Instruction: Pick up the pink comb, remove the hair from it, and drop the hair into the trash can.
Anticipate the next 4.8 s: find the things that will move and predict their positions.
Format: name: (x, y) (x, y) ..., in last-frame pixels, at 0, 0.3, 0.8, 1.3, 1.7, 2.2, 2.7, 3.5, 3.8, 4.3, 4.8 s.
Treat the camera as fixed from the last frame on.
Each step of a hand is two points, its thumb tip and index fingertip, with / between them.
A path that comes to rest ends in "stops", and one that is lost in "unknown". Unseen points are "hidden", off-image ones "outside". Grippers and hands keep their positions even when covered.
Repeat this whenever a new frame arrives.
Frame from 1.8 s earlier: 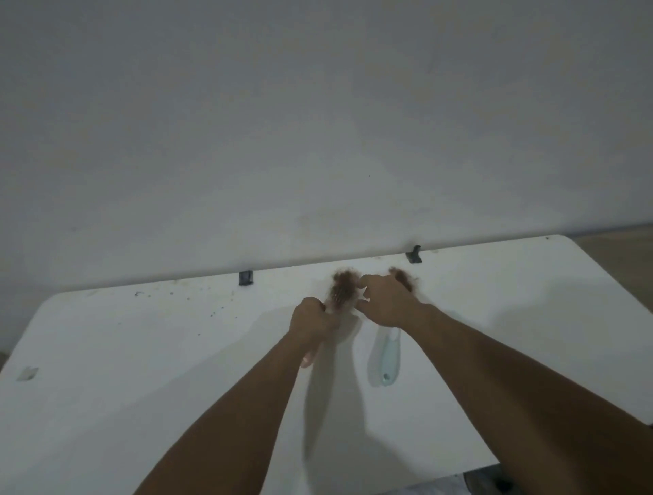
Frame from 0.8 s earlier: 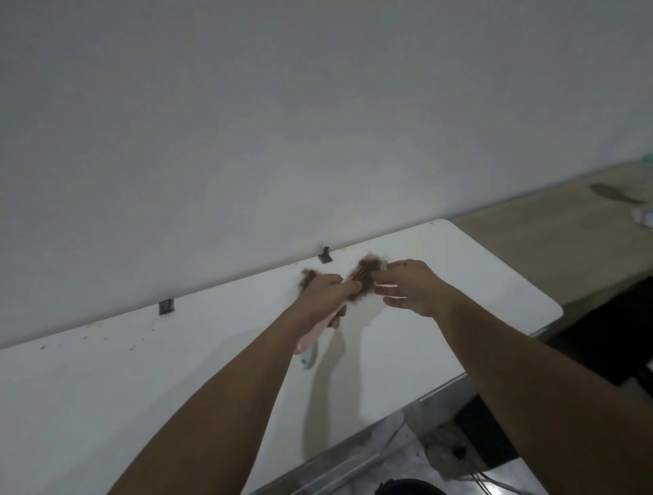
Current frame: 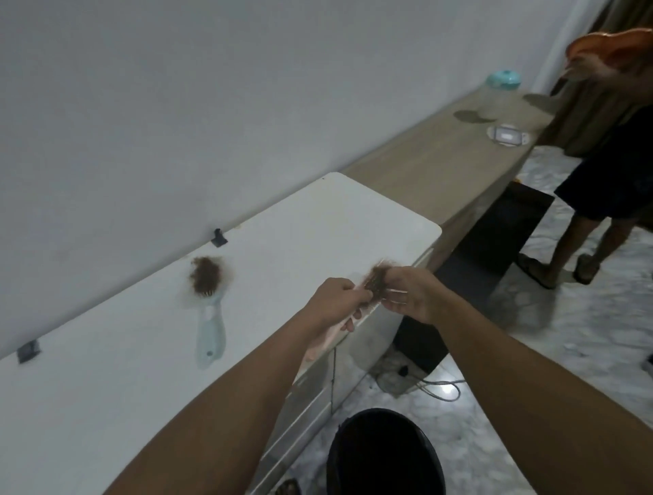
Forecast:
pink comb: (347, 314) (374, 332) (386, 386) (374, 438) (369, 488) outside outside outside outside outside outside
clump of brown hair: (377, 280) (404, 306) (412, 372) (397, 428) (395, 480) outside outside outside outside outside outside
left hand: (369, 294)/(361, 306) (397, 317)/(387, 327) (404, 376)/(397, 385) (387, 433)/(384, 439) (383, 485)/(378, 494) outside outside outside outside outside outside
right hand: (384, 283)/(376, 278) (426, 296)/(417, 297) (415, 370)/(424, 360) (400, 425)/(406, 417) (402, 473)/(407, 459) outside/(393, 487) outside outside outside outside outside/(392, 494)

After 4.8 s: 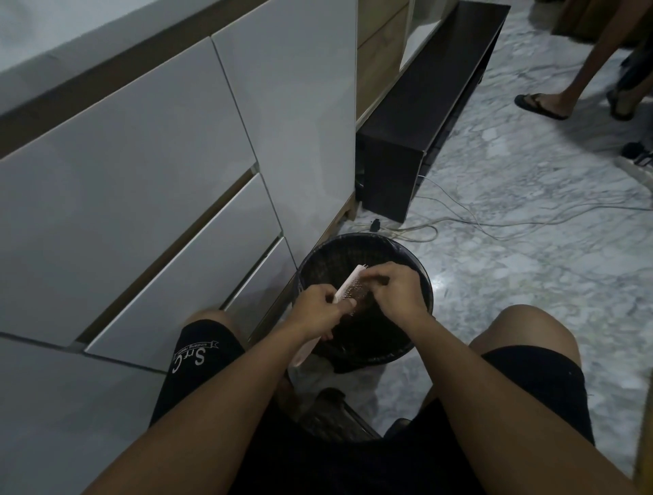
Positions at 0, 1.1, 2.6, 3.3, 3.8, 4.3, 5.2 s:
pink comb: (329, 312) (324, 305) (324, 305) (325, 300) (325, 301) (333, 303) (325, 299)
clump of brown hair: (362, 288) (351, 283) (357, 285) (353, 281) (359, 279) (357, 280) (373, 272)
left hand: (352, 299)/(343, 306) (330, 284)/(334, 297) (332, 275)/(336, 295) (329, 275)/(336, 286) (324, 289)/(331, 290) (333, 292)/(343, 290) (324, 286)/(331, 289)
right hand: (367, 281)/(360, 273) (365, 281)/(362, 272) (365, 279)/(362, 272) (360, 283)/(358, 267) (367, 269)/(362, 267) (359, 269)/(358, 268) (386, 267)/(380, 265)

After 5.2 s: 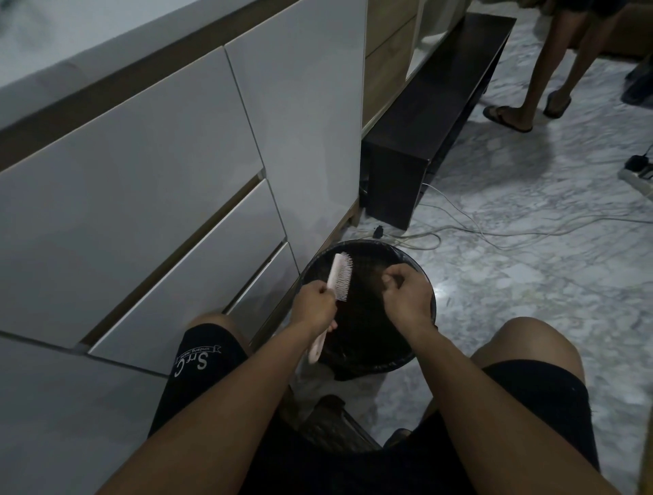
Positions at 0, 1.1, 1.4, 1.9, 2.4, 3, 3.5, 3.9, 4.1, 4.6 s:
pink comb: (329, 306) (323, 310) (326, 312) (333, 315) (335, 317) (338, 314) (331, 304) (310, 260) (291, 208) outside
left hand: (327, 293)/(335, 296) (330, 301)/(331, 300) (333, 303)/(334, 304) (339, 307)/(343, 307) (344, 309)/(348, 308) (346, 309)/(348, 306) (339, 296)/(340, 299) (315, 253)/(319, 258) (298, 209)/(299, 209) outside
right hand: (391, 276)/(384, 273) (367, 298)/(375, 285) (365, 294)/(372, 284) (350, 290)/(360, 268) (359, 277)/(366, 271) (390, 270)/(385, 272) (378, 278)/(380, 267) (348, 229)/(350, 213) (332, 166)/(334, 147) outside

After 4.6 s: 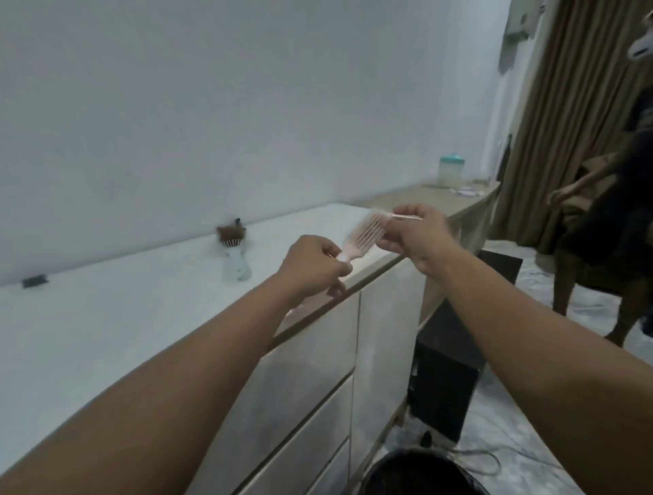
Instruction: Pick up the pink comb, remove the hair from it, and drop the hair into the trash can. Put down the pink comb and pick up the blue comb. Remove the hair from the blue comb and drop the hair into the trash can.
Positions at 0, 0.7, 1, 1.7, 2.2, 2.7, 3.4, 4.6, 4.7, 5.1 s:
pink comb: (340, 261) (186, 251) (169, 267) (177, 271) (176, 265) (176, 265) (176, 265) hidden hidden hidden
light blue comb: (236, 253) (236, 253) (236, 253) (236, 253) (226, 258) (232, 251) (341, 274) (422, 492) outside outside
clump of brown hair: (232, 233) (232, 233) (232, 233) (232, 233) (237, 240) (248, 227) (367, 236) (448, 455) (450, 464) (441, 472)
left hand: (346, 268)/(344, 266) (190, 247)/(186, 251) (171, 254)/(167, 259) (178, 257)/(168, 261) (223, 247)/(202, 260) (222, 249)/(218, 257) (345, 278)/(344, 272) (452, 459)/(445, 487) (449, 468)/outside (445, 478)/outside
right hand: (382, 224)/(392, 213) (239, 236)/(241, 232) (240, 241)/(233, 239) (226, 240)/(220, 234) (234, 219)/(237, 230) (247, 222)/(248, 221) (370, 246)/(375, 228) (465, 446)/(455, 432) (465, 442)/(462, 439) (455, 448)/(453, 433)

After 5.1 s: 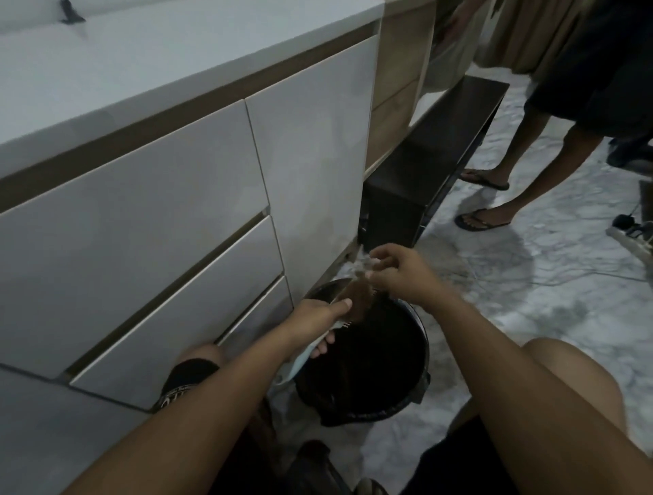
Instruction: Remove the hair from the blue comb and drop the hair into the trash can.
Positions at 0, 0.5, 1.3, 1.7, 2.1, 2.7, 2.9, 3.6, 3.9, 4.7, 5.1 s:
light blue comb: (322, 329) (325, 327) (319, 320) (319, 314) (321, 312) (326, 312) (318, 310) stops
clump of brown hair: (356, 295) (359, 294) (356, 290) (358, 290) (360, 289) (370, 285) (366, 282) (366, 283) (362, 283) (370, 276) (366, 281)
left hand: (350, 300)/(343, 325) (349, 299)/(339, 324) (338, 296)/(329, 317) (343, 294)/(331, 314) (345, 294)/(335, 315) (354, 292)/(340, 314) (345, 290)/(332, 313) (347, 294)/(335, 310) (344, 294)/(331, 309) (341, 286)/(333, 308) (351, 282)/(339, 304)
right hand: (366, 275)/(367, 261) (385, 265)/(378, 263) (383, 274)/(375, 259) (374, 271)/(367, 269) (372, 280)/(364, 262) (408, 264)/(398, 256) (392, 273)/(385, 260) (388, 266)/(375, 264) (367, 285)/(354, 257) (397, 248)/(393, 247) (359, 272)/(355, 262)

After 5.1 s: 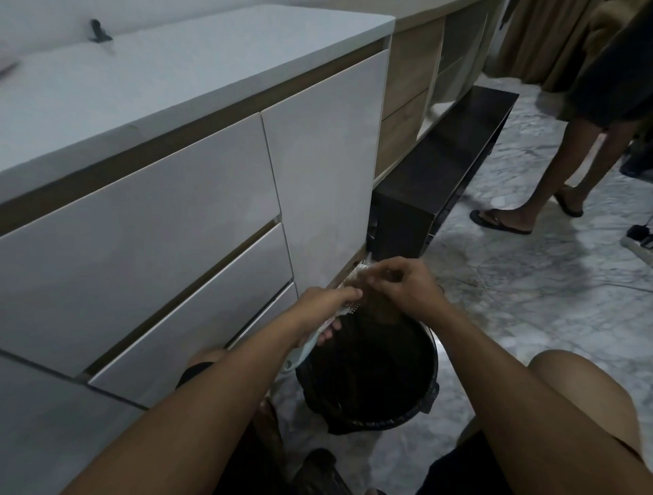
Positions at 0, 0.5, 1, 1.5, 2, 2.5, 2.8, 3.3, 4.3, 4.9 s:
light blue comb: (325, 316) (324, 312) (326, 308) (321, 304) (326, 306) (328, 308) (326, 304) (327, 300) (318, 304) (323, 295)
clump of brown hair: (375, 289) (378, 285) (372, 291) (371, 285) (377, 283) (372, 289) (374, 291) (378, 293) (373, 304) (371, 308)
left hand: (360, 289)/(348, 311) (356, 291)/(335, 320) (355, 298)/(336, 316) (347, 289)/(330, 310) (355, 292)/(337, 309) (351, 292)/(346, 305) (352, 289)/(335, 309) (355, 284)/(334, 302) (346, 292)/(321, 313) (352, 282)/(330, 301)
right hand: (368, 280)/(364, 270) (399, 277)/(385, 266) (369, 286)/(362, 277) (382, 287)/(366, 263) (391, 276)/(379, 267) (362, 276)/(372, 255) (380, 273)/(376, 272) (380, 271)/(377, 271) (381, 291)/(374, 291) (366, 293)/(366, 298)

